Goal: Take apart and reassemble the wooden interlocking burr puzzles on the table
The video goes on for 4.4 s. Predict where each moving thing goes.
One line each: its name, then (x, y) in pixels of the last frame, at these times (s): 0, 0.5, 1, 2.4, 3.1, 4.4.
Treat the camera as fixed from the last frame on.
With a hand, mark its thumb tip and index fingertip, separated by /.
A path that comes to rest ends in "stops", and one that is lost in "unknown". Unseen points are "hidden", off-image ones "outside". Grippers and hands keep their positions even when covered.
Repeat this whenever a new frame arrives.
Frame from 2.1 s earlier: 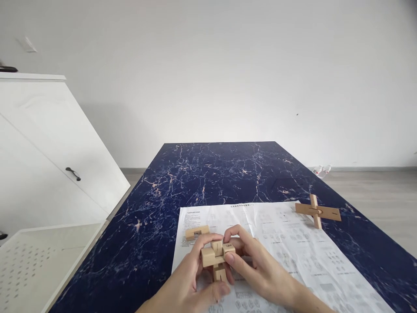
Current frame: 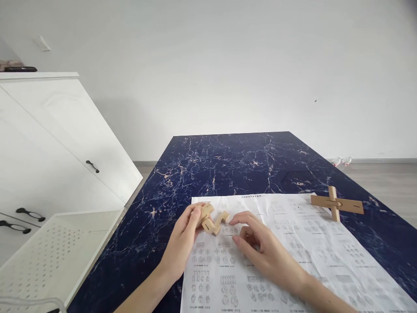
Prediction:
light notched wooden block marked 1: (208, 223) (219, 235) (214, 222) (225, 236) (227, 242) (229, 252)
light wooden block with wide notch: (205, 214) (215, 220) (209, 217) (217, 226) (222, 233) (224, 243)
light wooden key block with narrow notch: (221, 218) (224, 223) (249, 211) (234, 231) (233, 237) (233, 240)
left hand: (203, 205)/(211, 207) (212, 213)/(220, 216) (227, 232)/(219, 210) (231, 244)/(222, 212) (231, 253)/(229, 219) (230, 265)/(234, 229)
right hand: (236, 237)/(230, 231) (229, 247)/(223, 225) (258, 206)/(240, 204) (237, 231)/(242, 253) (236, 235)/(245, 254) (237, 243)/(248, 258)

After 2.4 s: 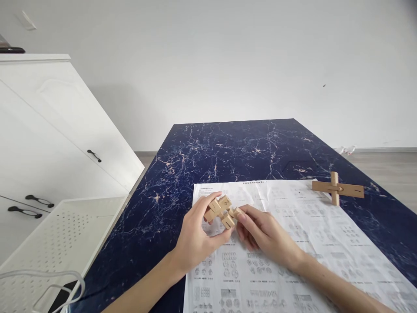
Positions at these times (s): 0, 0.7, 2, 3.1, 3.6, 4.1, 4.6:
light notched wooden block marked 1: (225, 217) (226, 223) (228, 232) (228, 225) (231, 230) (234, 234) (233, 236)
light wooden block with wide notch: (217, 209) (222, 215) (223, 224) (219, 215) (223, 219) (224, 220) (225, 223)
light wooden key block with narrow notch: (234, 213) (232, 218) (232, 221) (231, 216) (234, 220) (237, 224) (238, 225)
left hand: (231, 225)/(223, 196) (230, 233)/(229, 203) (229, 243)/(234, 212) (239, 241)/(232, 209) (244, 249)/(234, 216) (248, 258)/(241, 217) (248, 264)/(245, 220)
right hand: (237, 212)/(240, 233) (236, 217)/(244, 233) (237, 224)/(246, 237) (244, 215)/(239, 219) (239, 221)/(234, 219) (242, 225)/(237, 229) (241, 229)/(244, 240)

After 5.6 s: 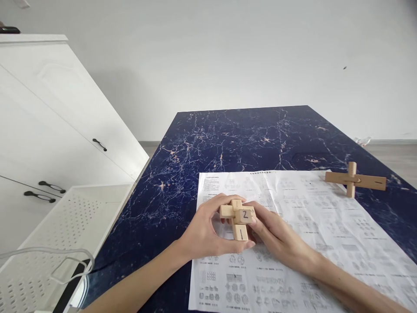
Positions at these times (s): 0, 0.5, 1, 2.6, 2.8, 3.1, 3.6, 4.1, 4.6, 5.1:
light notched wooden block marked 1: (239, 225) (240, 226) (243, 230) (247, 222) (247, 204) (291, 210) (383, 222) (368, 213) stops
light wooden block with wide notch: (231, 212) (237, 216) (237, 215) (240, 215) (243, 197) (286, 203) (375, 217) (361, 210) stops
light wooden key block with narrow notch: (244, 216) (244, 226) (248, 226) (255, 217) (255, 203) (299, 212) (388, 229) (380, 216) stops
left hand: (254, 248)/(248, 205) (250, 249)/(250, 206) (256, 258)/(255, 209) (255, 255)/(246, 191) (249, 233)/(236, 185) (243, 225)/(240, 199) (238, 226)/(244, 217) (235, 221)/(241, 217) (228, 216)/(233, 215) (215, 260)/(216, 232)
right hand: (246, 215)/(236, 224) (249, 226)/(226, 217) (251, 214)/(247, 230) (251, 207)/(256, 240) (256, 199)/(256, 227) unknown

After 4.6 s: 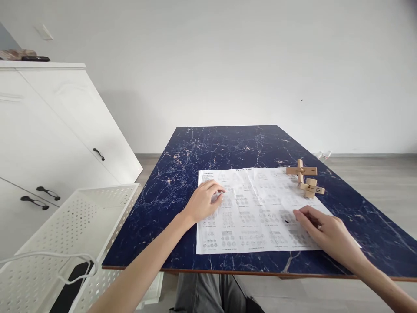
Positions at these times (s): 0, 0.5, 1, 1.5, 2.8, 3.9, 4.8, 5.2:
left hand: (222, 194)/(225, 194) (213, 223)/(214, 204) (202, 217)/(198, 198) (202, 219)/(198, 197) (201, 217)/(198, 196) (203, 218)/(203, 201) (204, 221)/(203, 205) (204, 222)/(203, 207)
right hand: (294, 215)/(299, 224) (285, 213)/(288, 223) (289, 214)/(291, 223) (289, 218)/(291, 223) (287, 216)/(289, 222) (286, 215)/(288, 220) (295, 196)/(297, 198) (304, 167)/(315, 174)

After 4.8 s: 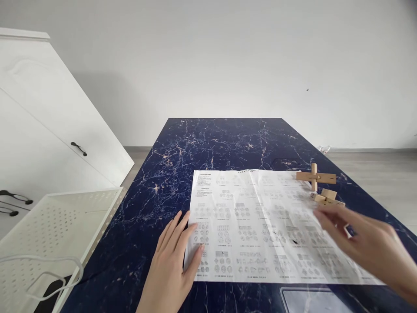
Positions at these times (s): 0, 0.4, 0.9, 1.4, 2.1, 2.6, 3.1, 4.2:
brown slotted wooden slat marked 1: (316, 177) (315, 178) (277, 168) (229, 221) (232, 221) (232, 225) (226, 214) (240, 215)
brown slotted wooden slat marked 2: (317, 177) (316, 179) (276, 173) (230, 219) (234, 228) (233, 230) (226, 223) (237, 231)
brown slotted wooden slat marked 3: (314, 177) (313, 178) (278, 164) (226, 219) (230, 218) (228, 223) (220, 209) (230, 221)
left hand: (200, 248)/(199, 225) (200, 249)/(199, 227) (199, 244)/(196, 218) (239, 248)/(241, 201) (242, 260)/(239, 204) (241, 265)/(237, 204) (241, 244)/(231, 199) (252, 268)/(246, 210)
right hand: (317, 218)/(317, 217) (321, 175)/(332, 182) (290, 173)/(290, 173) (245, 225)/(242, 224) (248, 222)/(247, 224) (247, 228)/(244, 229) (242, 226)/(243, 229) (250, 222)/(245, 241)

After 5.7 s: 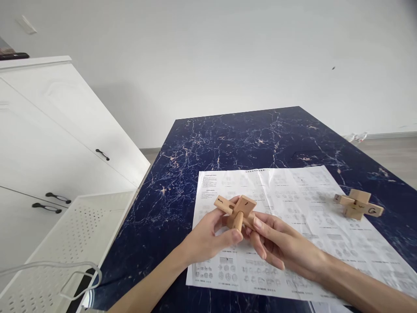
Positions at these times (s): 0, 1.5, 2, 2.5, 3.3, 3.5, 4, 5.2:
brown slotted wooden slat marked 1: (241, 210) (237, 213) (240, 222) (243, 226) (207, 190) (203, 192) stops
brown slotted wooden slat marked 2: (238, 223) (239, 217) (245, 208) (245, 206) (250, 193) (248, 196) (242, 211) (231, 221)
brown slotted wooden slat marked 3: (233, 213) (237, 208) (237, 209) (237, 207) (249, 191) (247, 192) (238, 207) (239, 220)
left hand: (245, 240)/(247, 205) (236, 223)/(227, 229) (240, 234)/(225, 235) (241, 235)/(228, 238) (203, 189)/(204, 194) (197, 185)/(195, 198) (202, 190)/(207, 186) (240, 263)/(228, 191)
right hand: (250, 217)/(256, 250) (246, 223)/(254, 247) (251, 227)/(256, 244) (254, 222)/(252, 233) (259, 201)/(258, 214) (257, 203)/(259, 219) (251, 216)/(258, 235) (253, 220)/(268, 238)

